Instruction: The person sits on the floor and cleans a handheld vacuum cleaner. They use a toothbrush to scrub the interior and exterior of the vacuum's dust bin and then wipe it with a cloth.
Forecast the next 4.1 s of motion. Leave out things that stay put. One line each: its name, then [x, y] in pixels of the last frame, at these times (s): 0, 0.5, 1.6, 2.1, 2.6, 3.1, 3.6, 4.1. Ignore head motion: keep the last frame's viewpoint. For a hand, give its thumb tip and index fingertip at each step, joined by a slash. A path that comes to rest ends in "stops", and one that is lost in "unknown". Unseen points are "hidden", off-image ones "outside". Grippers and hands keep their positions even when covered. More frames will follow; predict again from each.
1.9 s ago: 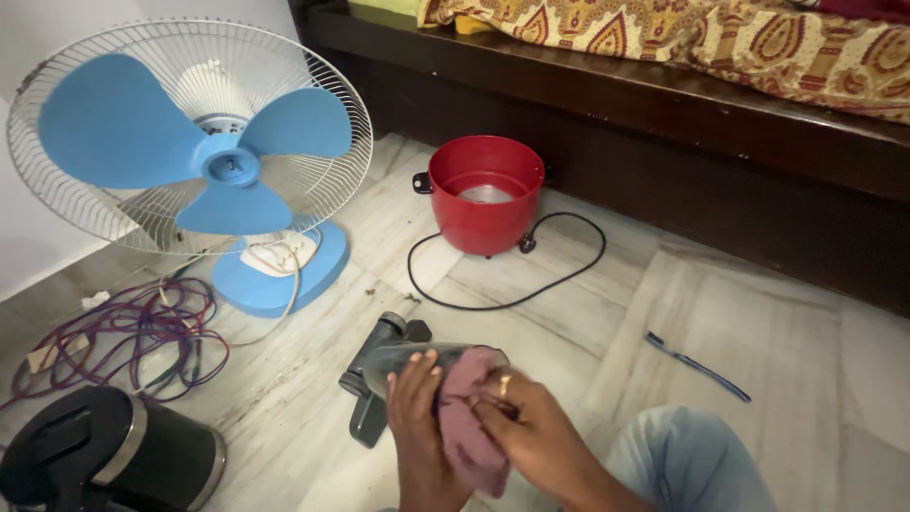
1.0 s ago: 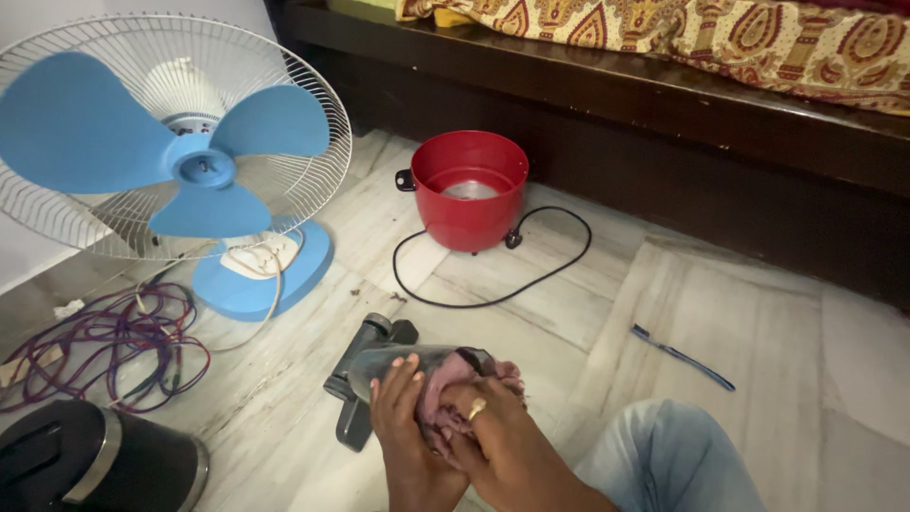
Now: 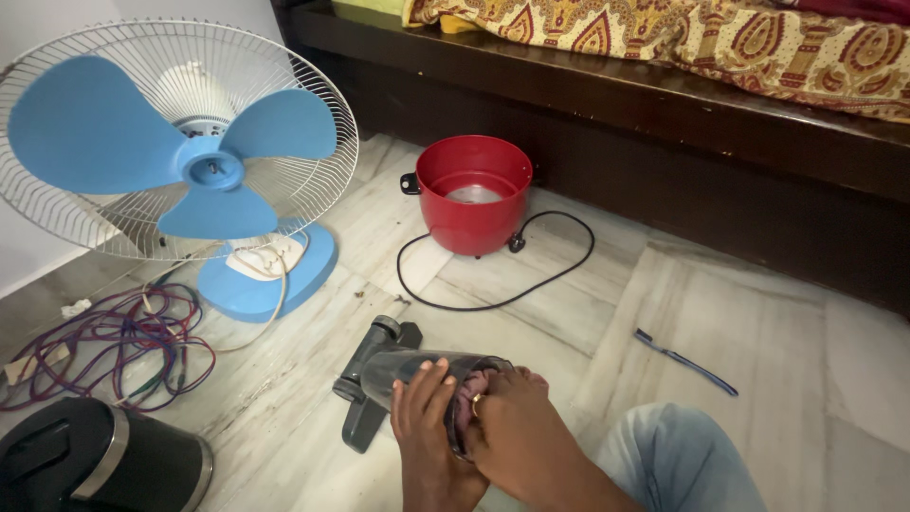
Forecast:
mauve cloth: [476, 391] [471, 405] [483, 404] [503, 403] [475, 394] [481, 392] [473, 394] [472, 395]
left hand: [481, 421]/[449, 380] [487, 426]/[444, 380] [488, 423]/[443, 383] [486, 424]/[411, 376] [468, 419]/[422, 380] [488, 425]/[433, 384] stops
right hand: [471, 419]/[477, 407] [480, 450]/[465, 447] [480, 453]/[462, 445] [516, 412]/[503, 384] [454, 443]/[459, 390] [467, 440]/[461, 405] [456, 435]/[457, 407] [470, 454]/[468, 411]

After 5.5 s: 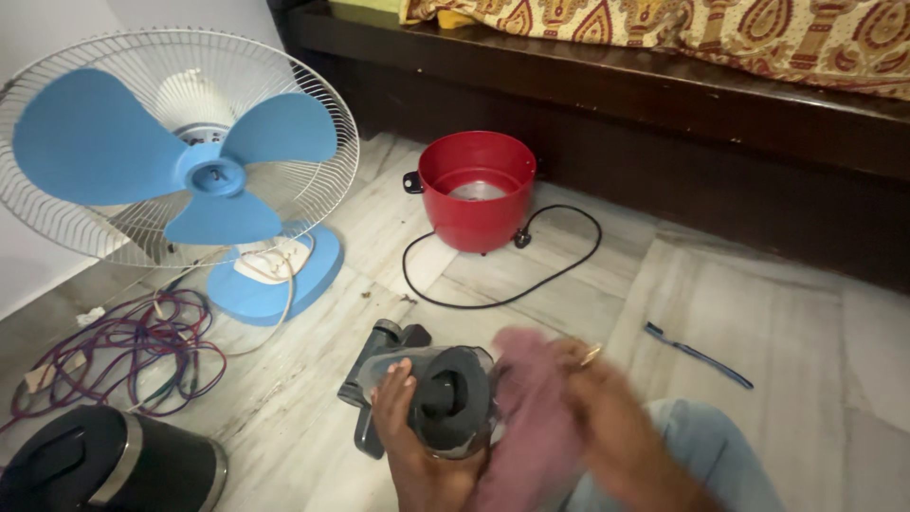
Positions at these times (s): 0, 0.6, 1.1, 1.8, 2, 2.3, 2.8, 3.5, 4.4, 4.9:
grey vacuum dust bin with floor nozzle: [427, 390] [403, 390] [409, 389] [411, 389] [411, 392] [417, 394] [425, 392] stops
mauve cloth: [530, 420] [519, 366] stops
blue toothbrush: [698, 356] [671, 347] [667, 335] [518, 411] [510, 415] [508, 415] [527, 425] [519, 424] [536, 451] [513, 463]
left hand: [477, 422]/[407, 382] [460, 420]/[367, 385] [470, 421]/[385, 382] [502, 437]/[436, 378] [512, 440]/[453, 383] [532, 428]/[469, 384] [531, 434]/[471, 384] [538, 438]/[473, 387] [521, 440]/[463, 388] [510, 439]/[440, 386]
right hand: [561, 364]/[552, 354] [689, 376]/[687, 356] [683, 362]/[684, 360] [572, 446]/[556, 410] [557, 458]/[556, 437] [551, 456]/[551, 441] [565, 442]/[577, 448] [554, 442]/[561, 444] [584, 478]/[552, 459] [570, 496]/[546, 482]

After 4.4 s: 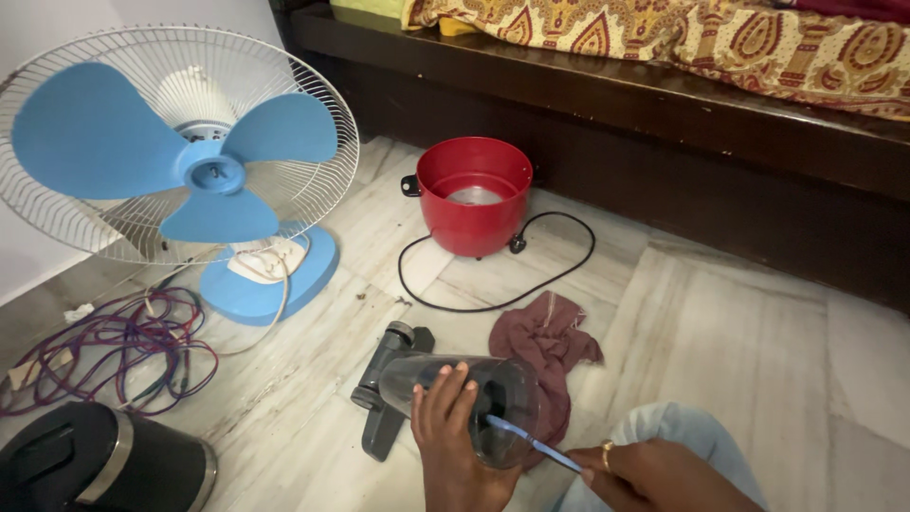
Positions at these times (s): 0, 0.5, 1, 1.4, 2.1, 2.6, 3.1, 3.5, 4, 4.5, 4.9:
blue toothbrush: [542, 448] [514, 461] [497, 445] [479, 415] [508, 470] [534, 442] [501, 467] [544, 388] [524, 366] [518, 459] [487, 415]
left hand: [525, 438]/[470, 385] [514, 437]/[447, 382] [518, 433]/[439, 377] [506, 425]/[419, 382] [506, 432]/[429, 381] [500, 433]/[429, 381] [497, 422]/[420, 380] [500, 427]/[428, 376] [507, 442]/[445, 380] [509, 435]/[443, 379] [503, 430]/[436, 379]
right hand: [587, 476]/[555, 457] [571, 495]/[546, 481] [555, 470]/[532, 455] [515, 457]/[510, 427] [567, 491]/[554, 489] [590, 474]/[561, 452] [560, 497]/[538, 488] [610, 408]/[576, 381] [578, 382]/[560, 360] [580, 478]/[561, 469] [542, 455]/[516, 439]

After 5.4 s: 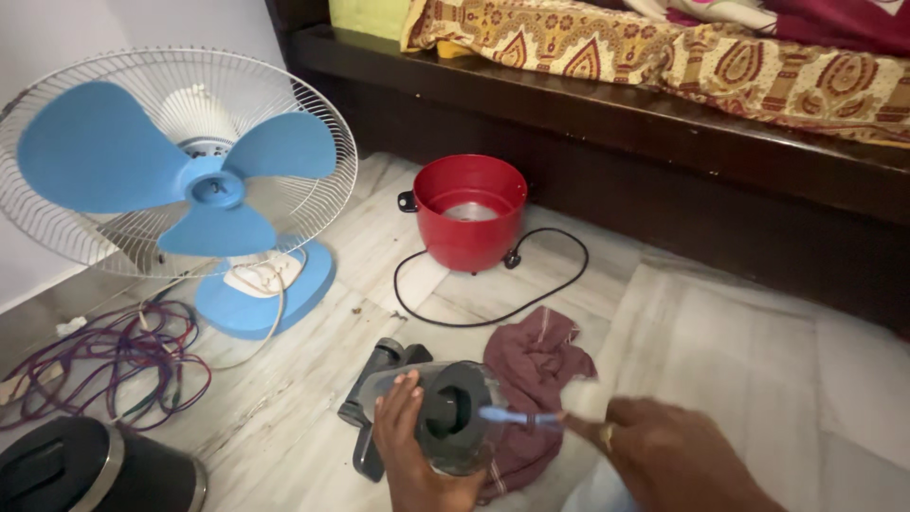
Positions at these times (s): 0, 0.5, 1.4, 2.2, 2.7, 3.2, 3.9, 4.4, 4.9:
blue toothbrush: [532, 418] [540, 424] [542, 400] [545, 421] [541, 444] [490, 480] [528, 449] [547, 405] [541, 403]
left hand: [490, 444]/[416, 394] [506, 451]/[433, 394] [502, 447]/[443, 396] [502, 449]/[437, 397] [506, 450]/[435, 398] [501, 444]/[433, 399] [496, 450]/[425, 397] [501, 455]/[436, 397] [503, 449]/[444, 400]
right hand: [615, 444]/[573, 416] [607, 449]/[598, 435] [607, 412]/[609, 422] [626, 444]/[584, 425] [634, 476]/[585, 443] outside/[521, 493] [608, 479]/[575, 452] [620, 440]/[577, 411] [617, 440]/[578, 411]

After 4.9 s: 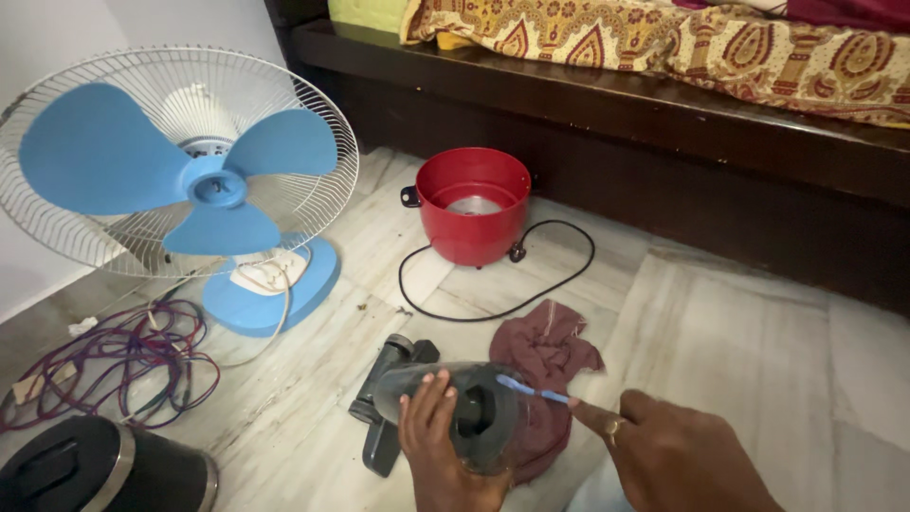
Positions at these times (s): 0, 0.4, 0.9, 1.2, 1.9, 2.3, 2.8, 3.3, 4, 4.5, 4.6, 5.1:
grey vacuum dust bin with floor nozzle: [439, 402] [432, 401] [371, 425] [357, 427] [363, 467] [370, 479] [376, 479] [382, 436] [360, 425] [360, 414] [357, 409] [402, 413]
blue toothbrush: [549, 395] [544, 393] [441, 392] [412, 398] [379, 470] [395, 480] [401, 484] [440, 386] [452, 406] [383, 347] [371, 342] [410, 291]
left hand: [511, 441]/[451, 392] [502, 440]/[432, 390] [399, 433]/[295, 395] [342, 449]/[262, 410] [284, 459]/[269, 439] [277, 466]/[280, 457] [276, 462]/[285, 454] [366, 424]/[335, 393] [390, 423]/[296, 393] [398, 428]/[305, 386] [397, 441]/[300, 389] [431, 459]/[337, 379]
right hand: [627, 431]/[586, 403] [612, 427]/[589, 401] [489, 441]/[466, 417] [460, 446]/[437, 420] [423, 466]/[413, 444] [480, 427]/[479, 412] [526, 421]/[527, 412] [491, 440]/[470, 436] [474, 440]/[461, 440] [368, 416]/[383, 366] [356, 424]/[381, 362] [430, 360]/[422, 342]

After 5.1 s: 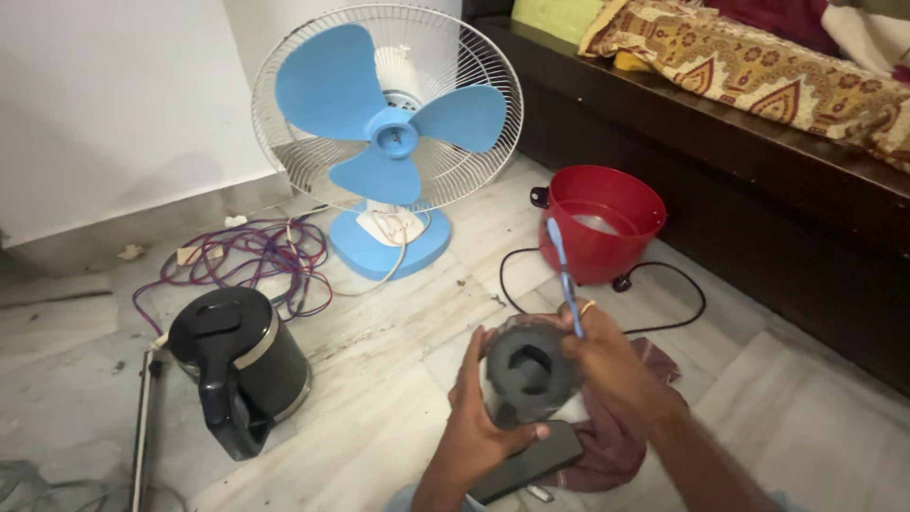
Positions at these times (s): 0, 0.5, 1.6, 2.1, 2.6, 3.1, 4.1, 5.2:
grey vacuum dust bin with floor nozzle: [528, 385] [541, 376] [537, 375] [539, 360] [541, 349] [545, 351] [544, 355] [550, 376]
blue toothbrush: [566, 277] [606, 290] [584, 343] [561, 418] [532, 401] [518, 401] [528, 403] [602, 384]
left hand: [546, 436]/[477, 333] [569, 410]/[509, 337] [552, 393]/[545, 359] [538, 355]/[521, 344] [521, 344]/[511, 336] [527, 346]/[517, 337] [529, 361]/[517, 357] [564, 402]/[512, 324]
right hand: [566, 347]/[563, 328] [580, 336]/[596, 335] [588, 384]/[583, 338] [556, 446]/[521, 433] [525, 425]/[485, 440] [510, 424]/[470, 447] [515, 432]/[482, 458] [622, 419]/[597, 394]

